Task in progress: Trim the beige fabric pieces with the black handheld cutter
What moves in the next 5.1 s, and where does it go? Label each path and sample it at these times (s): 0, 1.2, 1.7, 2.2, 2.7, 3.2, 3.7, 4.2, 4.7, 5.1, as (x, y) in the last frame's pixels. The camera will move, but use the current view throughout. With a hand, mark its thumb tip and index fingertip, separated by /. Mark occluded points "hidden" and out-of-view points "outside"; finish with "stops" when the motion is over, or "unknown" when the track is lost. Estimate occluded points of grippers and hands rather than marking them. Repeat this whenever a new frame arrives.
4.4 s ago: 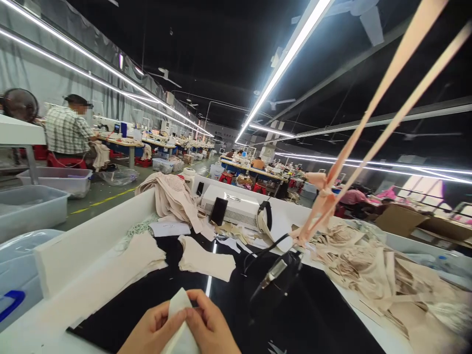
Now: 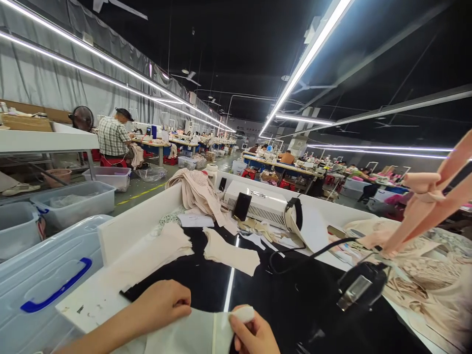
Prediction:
off-white fabric piece: (201, 332) (201, 307) (203, 302) (203, 303) (204, 305) stops
black handheld electric cutter: (355, 293) (355, 293) (355, 293) (353, 301) (301, 313) (295, 311) (296, 311) (297, 311) stops
left hand: (185, 309)/(183, 319) (211, 349)/(222, 330) outside/(222, 350) (227, 353)/outside (227, 349)/outside (227, 352)/outside outside outside/(227, 348) stops
right hand: (227, 311)/(230, 321) outside unknown

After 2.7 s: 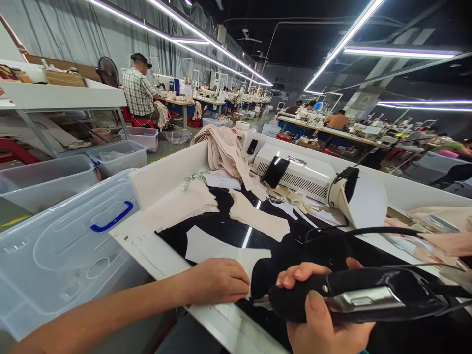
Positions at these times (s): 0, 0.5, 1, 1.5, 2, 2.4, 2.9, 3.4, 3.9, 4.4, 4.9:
off-white fabric piece: (227, 255) (227, 255) (225, 254) (225, 255) (224, 255) (224, 255) (224, 255) (224, 255) (224, 252) (217, 259) (211, 257)
black handheld electric cutter: (363, 298) (351, 293) (352, 293) (353, 293) (352, 291) (356, 291) (348, 287) (344, 285) (346, 288) (374, 272) (350, 255)
left hand: (248, 293)/(247, 297) (248, 295)/(247, 296) (246, 303)/(247, 296) (245, 303)/(248, 292) (245, 303)/(247, 291) (245, 303)/(247, 291) (245, 302)/(249, 291) (245, 303)/(249, 291) (239, 289)/(245, 290) (242, 301)/(247, 302) (262, 279)/(268, 283)
right hand: (308, 277)/(353, 259) (300, 275)/(344, 256) (300, 275)/(345, 258) (297, 275)/(343, 258) (297, 273)/(344, 257) (301, 273)/(353, 257) (296, 268)/(344, 255) (293, 267)/(341, 253) (292, 270)/(341, 257) (328, 252)/(382, 248) (320, 242)/(342, 253)

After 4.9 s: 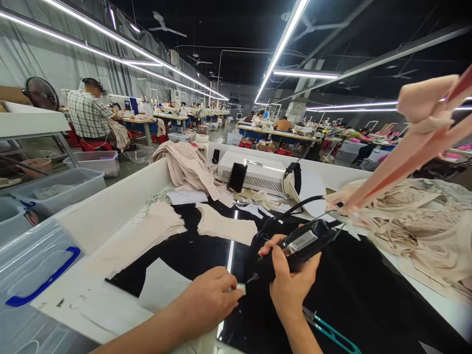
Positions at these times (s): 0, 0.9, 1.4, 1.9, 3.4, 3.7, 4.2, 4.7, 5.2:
black handheld electric cutter: (297, 247) (304, 259) (307, 258) (300, 251) (296, 252) (301, 259) (310, 270) (316, 279) (316, 282)
left hand: (237, 296)/(243, 298) (233, 297)/(240, 299) (234, 297)/(240, 300) (232, 298)/(238, 300) (236, 304)/(240, 303) (236, 304)/(241, 303) (223, 302)/(226, 308) (221, 303)/(220, 318) (223, 307)/(225, 319)
right hand: (273, 242)/(291, 248) (275, 254)/(296, 242) (278, 251)/(303, 237) (273, 246)/(298, 233) (270, 246)/(295, 232) (273, 253)/(302, 237) (273, 264)/(307, 248) (275, 271)/(316, 256) (274, 272)/(316, 257)

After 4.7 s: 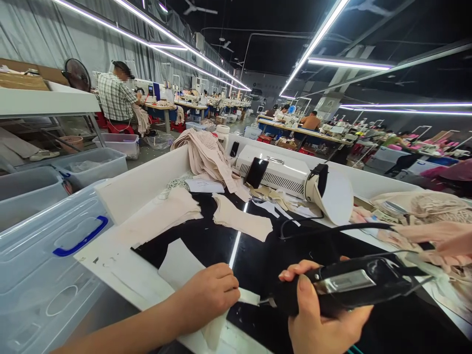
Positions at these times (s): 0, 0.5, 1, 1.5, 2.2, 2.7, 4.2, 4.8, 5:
off-white fabric piece: (195, 270) (196, 271) (196, 272) (196, 272) (196, 271) (196, 273) (205, 259) (208, 262) (208, 263)
black handheld electric cutter: (345, 284) (346, 287) (335, 272) (337, 274) (333, 281) (342, 286) (344, 303) (341, 307) (341, 307)
left hand: (232, 288)/(230, 301) (235, 292)/(236, 302) (237, 293)/(237, 302) (237, 295)/(237, 303) (236, 297)/(238, 302) (233, 294)/(235, 304) (228, 275)/(233, 284) (225, 284)/(235, 286) (229, 292)/(239, 288)
right hand: (298, 268)/(347, 262) (297, 269)/(347, 263) (291, 258)/(339, 248) (293, 257)/(337, 247) (289, 266)/(332, 251) (297, 268)/(343, 255) (292, 275)/(348, 280) (289, 280)/(330, 300) (290, 280)/(330, 300)

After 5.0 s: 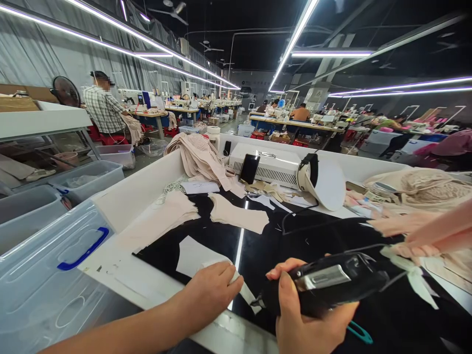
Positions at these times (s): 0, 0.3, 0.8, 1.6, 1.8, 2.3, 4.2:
off-white fabric piece: (209, 261) (211, 261) (211, 265) (212, 265) (211, 263) (212, 263) (229, 271)
black handheld electric cutter: (324, 282) (325, 284) (317, 256) (298, 245) (298, 248) (296, 254) (308, 243)
left hand: (230, 286)/(240, 281) (243, 341)/(248, 293) (253, 353)/(249, 293) (247, 348)/(250, 295) (242, 330)/(246, 289) (230, 322)/(238, 290) (226, 287)/(215, 278)
right hand: (280, 264)/(316, 278) (279, 266)/(325, 263) (277, 245)/(323, 234) (267, 237)/(299, 226) (266, 241)/(297, 231) (265, 246)/(288, 245) (276, 242)/(307, 237)

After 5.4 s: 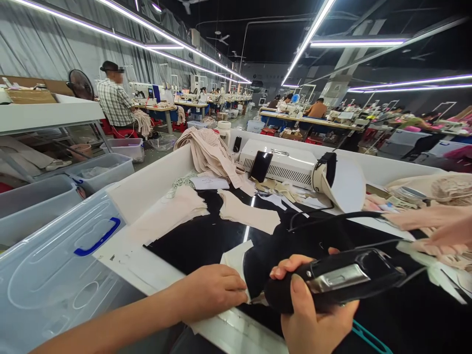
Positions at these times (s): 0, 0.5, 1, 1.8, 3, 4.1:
off-white fabric piece: (234, 266) (235, 268) (235, 267) (235, 269) (234, 312) (223, 312)
black handheld electric cutter: (337, 281) (341, 281) (330, 260) (316, 254) (317, 258) (322, 270)
left hand: (242, 298)/(246, 302) (241, 298)/(246, 300) (241, 297)/(246, 299) (243, 320)/(247, 306) (236, 315)/(241, 300) (233, 283)/(241, 285)
right hand: (290, 267)/(331, 251) (291, 264)/(333, 249) (284, 249)/(327, 235) (277, 245)/(318, 230) (278, 248)/(315, 235) (281, 257)/(319, 239)

